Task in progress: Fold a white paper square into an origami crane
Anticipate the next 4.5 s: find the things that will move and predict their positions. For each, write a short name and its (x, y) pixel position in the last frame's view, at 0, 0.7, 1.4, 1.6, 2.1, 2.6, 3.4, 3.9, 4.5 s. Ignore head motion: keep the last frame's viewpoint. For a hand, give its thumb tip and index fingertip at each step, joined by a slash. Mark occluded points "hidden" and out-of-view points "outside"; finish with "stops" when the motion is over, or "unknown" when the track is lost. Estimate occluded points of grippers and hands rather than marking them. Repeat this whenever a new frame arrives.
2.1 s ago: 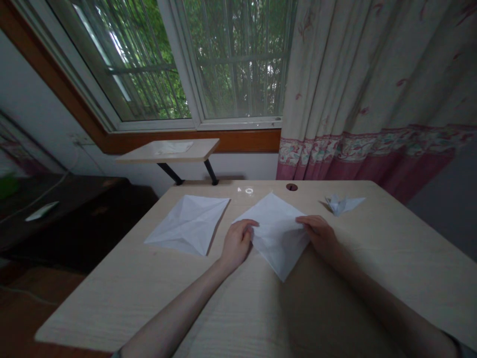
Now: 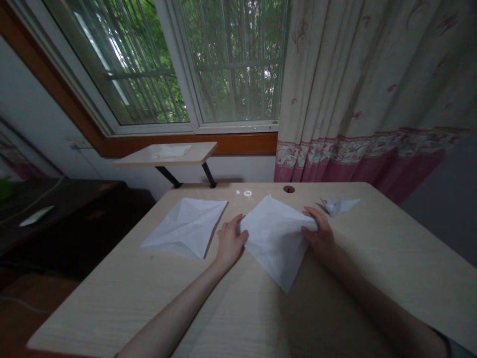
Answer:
white origami paper square: (277, 238) (281, 242) (279, 246) (277, 247) (281, 255) (282, 264) (270, 251) (273, 242) (270, 238)
left hand: (244, 232)/(243, 216) (245, 230)/(249, 227) (251, 233)/(245, 215) (250, 233)/(244, 208) (255, 237)/(257, 220) (258, 240)/(262, 237) (260, 244)/(265, 232) (267, 258)/(267, 233) (265, 247)/(265, 239)
right hand: (302, 223)/(305, 209) (302, 224)/(313, 202) (306, 222)/(302, 219) (310, 226)/(305, 224) (320, 236)/(306, 238) unknown

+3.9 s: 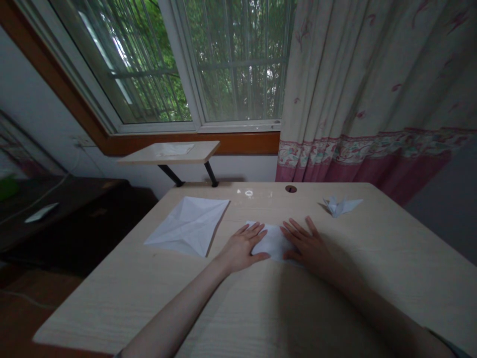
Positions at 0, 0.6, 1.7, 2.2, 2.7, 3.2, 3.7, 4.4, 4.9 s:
white origami paper square: (274, 242) (272, 237) (274, 229) (277, 227) (275, 225) (274, 218) (277, 224) (280, 231) (280, 232)
left hand: (269, 257)/(269, 233) (267, 246)/(267, 238) (259, 231)/(245, 208) (248, 233)/(249, 229) (236, 217)/(235, 215) (250, 224)/(240, 208) (244, 221)/(245, 218) (245, 226)/(251, 227) (243, 223)/(249, 225)
right hand: (284, 251)/(280, 230) (287, 251)/(276, 244) (301, 232)/(296, 230) (306, 225)/(303, 226) (310, 222)/(307, 222) (311, 219)/(310, 220) (308, 220)/(308, 215) (306, 218)/(306, 215) (307, 218)/(309, 219)

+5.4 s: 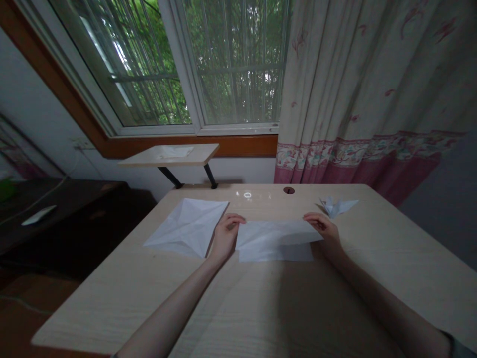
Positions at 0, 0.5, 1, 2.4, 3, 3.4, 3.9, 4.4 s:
left hand: (239, 223)/(245, 224) (252, 230)/(258, 226) (264, 260)/(268, 238) (244, 235)/(255, 224) (253, 239)/(260, 228) (255, 241)/(263, 231) (256, 244)/(260, 239) (255, 244)/(260, 243)
right hand: (307, 221)/(306, 221) (302, 226)/(294, 223) (288, 247)/(279, 237) (303, 234)/(293, 221) (302, 241)/(290, 228) (299, 244)/(287, 234) (296, 244)/(287, 238) (296, 244)/(288, 249)

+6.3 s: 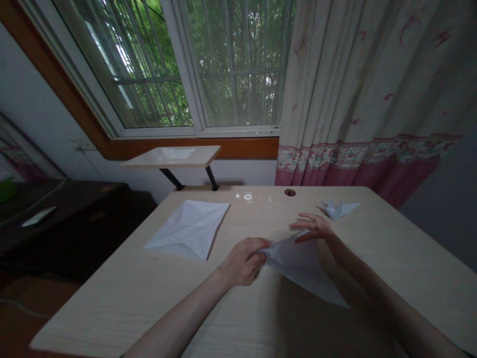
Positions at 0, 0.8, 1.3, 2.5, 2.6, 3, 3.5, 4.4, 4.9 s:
white origami paper square: (297, 263) (297, 258) (296, 257) (279, 241) (279, 240) (279, 242) (275, 242) (274, 242) (279, 243)
left hand: (262, 262)/(269, 259) (261, 251)/(266, 247) (259, 245)/(260, 244) (250, 231)/(253, 232) (250, 232)/(253, 233) (254, 242)/(257, 243) (252, 240)/(256, 240) (273, 265)/(269, 231) (249, 251)/(269, 236)
right hand: (302, 229)/(295, 230) (309, 245)/(293, 232) (304, 232)/(302, 211) (301, 231)/(302, 227) (301, 230)/(301, 229) (301, 237)/(299, 234) (301, 243)/(297, 243) (300, 245)/(293, 243) (304, 239)/(299, 235)

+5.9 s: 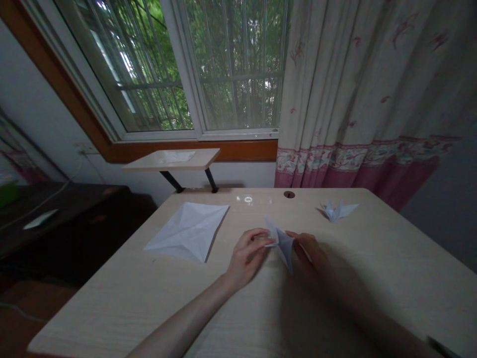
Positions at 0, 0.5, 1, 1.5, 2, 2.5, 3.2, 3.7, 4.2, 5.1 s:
white origami paper square: (280, 242) (278, 253) (286, 240) (285, 236) (273, 245) (271, 267) (275, 257) stops
left hand: (265, 247)/(275, 243) (267, 258)/(276, 255) (272, 254)/(261, 224) (266, 243)/(264, 243) (251, 232)/(252, 235) (262, 246)/(267, 235) (265, 254)/(276, 248) (274, 280)/(278, 248) (273, 270)/(278, 249) (280, 273)/(273, 237)
right hand: (296, 248)/(287, 240) (291, 262)/(285, 249) (305, 231)/(302, 228) (304, 232)/(303, 230) (302, 241)/(297, 241) (289, 258)/(278, 253) (289, 258)/(274, 246) (285, 275)/(275, 245) (285, 273)/(275, 246) (291, 252)/(280, 243)

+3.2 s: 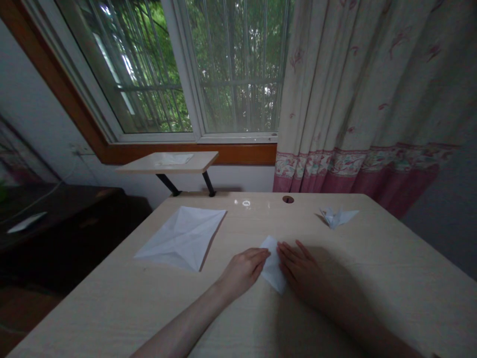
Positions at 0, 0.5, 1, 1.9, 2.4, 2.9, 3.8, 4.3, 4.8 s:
left hand: (263, 262)/(274, 256) (272, 291)/(277, 256) (271, 280)/(276, 257) (278, 283)/(271, 244) (279, 284)/(272, 263) (279, 282)/(271, 247) (275, 279)/(269, 240) (275, 272)/(269, 240) (257, 249)/(260, 236)
right hand: (288, 267)/(272, 253) (284, 285)/(273, 253) (283, 283)/(273, 254) (290, 260)/(278, 251) (292, 261)/(280, 260) (292, 258)/(279, 250) (297, 250)/(291, 247) (290, 256)/(280, 245) (287, 259)/(276, 248)

